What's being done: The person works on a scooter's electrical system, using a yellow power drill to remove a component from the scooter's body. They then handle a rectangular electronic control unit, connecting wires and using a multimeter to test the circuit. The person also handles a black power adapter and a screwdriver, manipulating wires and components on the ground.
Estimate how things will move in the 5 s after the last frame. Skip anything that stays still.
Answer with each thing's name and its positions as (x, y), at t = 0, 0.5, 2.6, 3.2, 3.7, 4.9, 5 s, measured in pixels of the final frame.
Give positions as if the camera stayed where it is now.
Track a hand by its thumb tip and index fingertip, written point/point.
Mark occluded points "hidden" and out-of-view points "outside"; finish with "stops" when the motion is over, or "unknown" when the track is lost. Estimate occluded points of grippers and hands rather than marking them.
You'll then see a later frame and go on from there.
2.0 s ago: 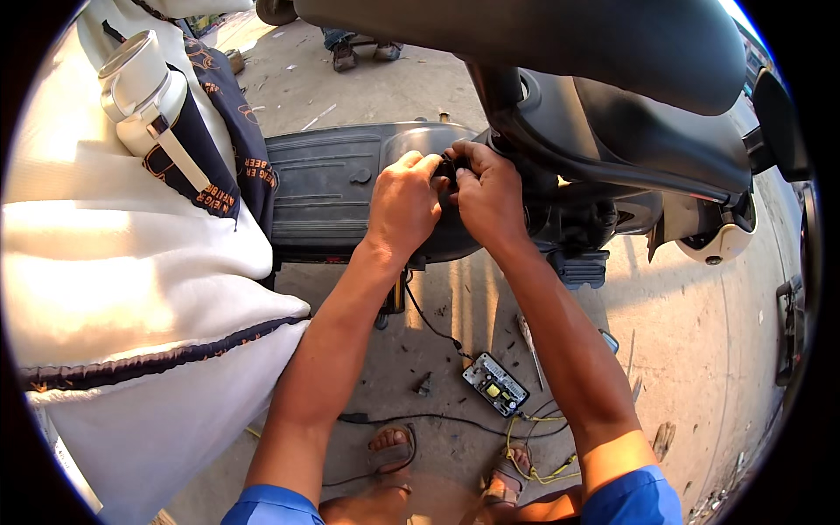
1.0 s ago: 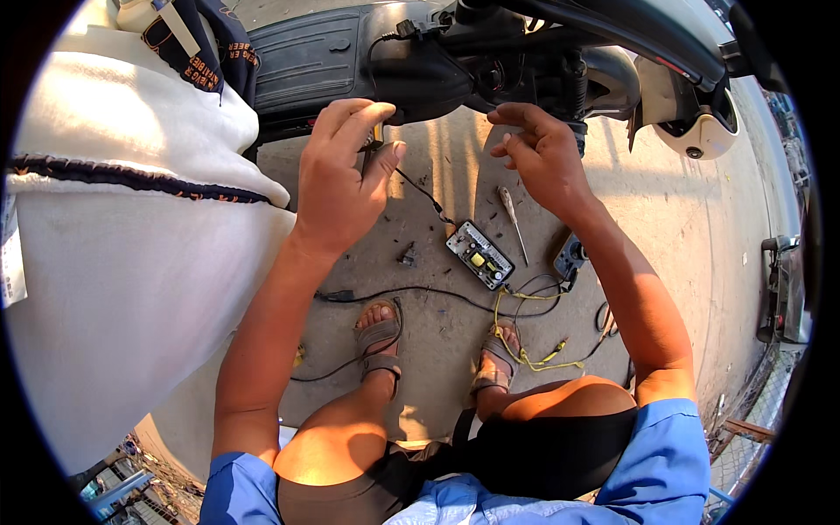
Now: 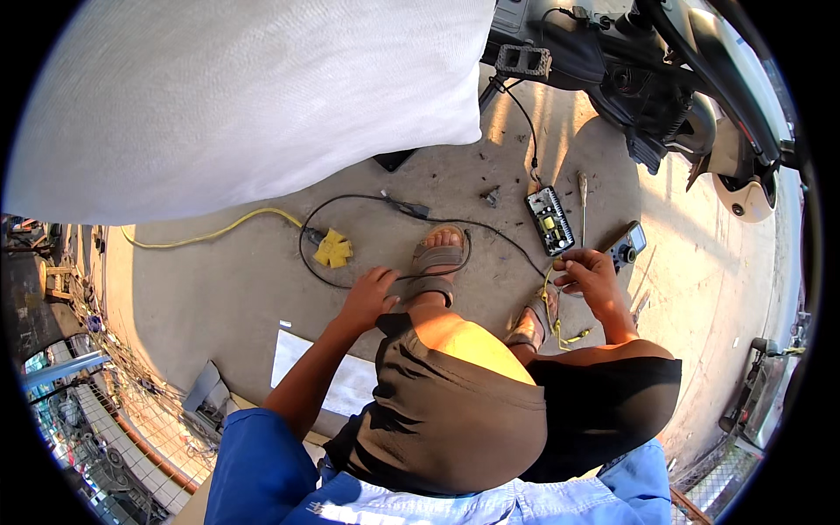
black mains plug with cord: (413, 210) (413, 210) (390, 199) (371, 241) (373, 246) (363, 248) (364, 249)
loose thin black cable: (328, 282) (317, 286) (239, 334) stops
left hand: (394, 297)/(396, 277) (376, 272)/(372, 271) (347, 262)/(322, 258) (358, 254)/(333, 250) (359, 261)/(336, 255) stops
right hand: (569, 263)/(562, 257) (573, 269)/(564, 264) (390, 206)/(398, 197) (375, 248)/(381, 244) (375, 256)/(376, 250) stops

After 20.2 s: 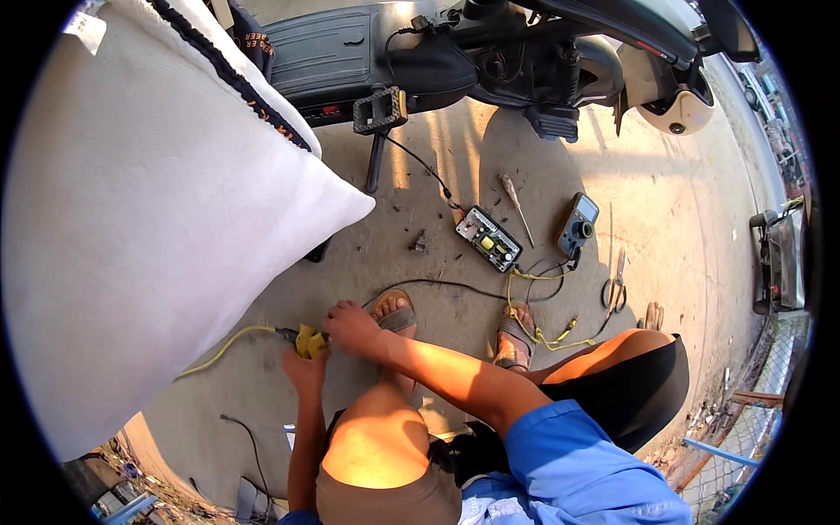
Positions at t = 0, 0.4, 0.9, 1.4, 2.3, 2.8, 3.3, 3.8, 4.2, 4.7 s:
left hand: (325, 350)/(305, 349) (328, 347)/(301, 342) (390, 190)/(389, 189) (410, 39)/(399, 19) (415, 39)/(411, 29) (412, 37)/(406, 30) stops
right hand: (334, 335)/(334, 329) (351, 318)/(351, 312) (464, 82)/(467, 79) (434, 42)/(430, 26) (423, 27)/(428, 23) (418, 27)/(427, 19) (416, 25)/(426, 17) (415, 29)/(427, 19) (412, 37)/(416, 20) (409, 38)/(413, 21)

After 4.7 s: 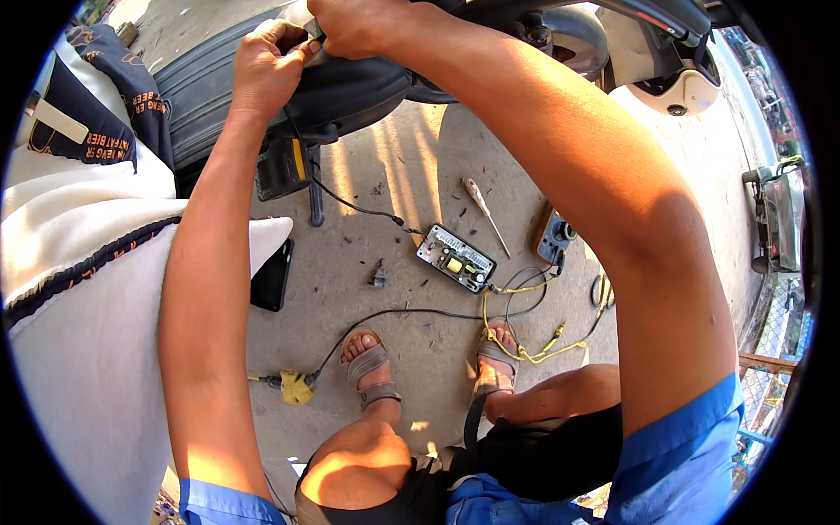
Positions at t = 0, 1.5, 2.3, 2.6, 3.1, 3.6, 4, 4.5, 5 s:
black charger output connector with cable: (312, 30) (268, 48) (264, 18) hidden hidden hidden (355, 19) (356, 61) (289, 151)
left hand: (314, 44)/(307, 36) (270, 57)/(263, 58) (266, 25)/(261, 25) (274, 7)/outside (266, 10)/(260, 3) (322, 2)/outside (364, 24)/(350, 5) (370, 97)/(349, 74) (312, 178)/(296, 147)
right hand: (312, 45)/(316, 20) (325, 21)/(324, 11) (332, 20)/(329, 13) (333, 23)/(331, 16) (331, 8)/outside (484, 80)/(471, 53) (538, 207)/(535, 194) (460, 388)/(463, 370) (458, 404)/(462, 391)

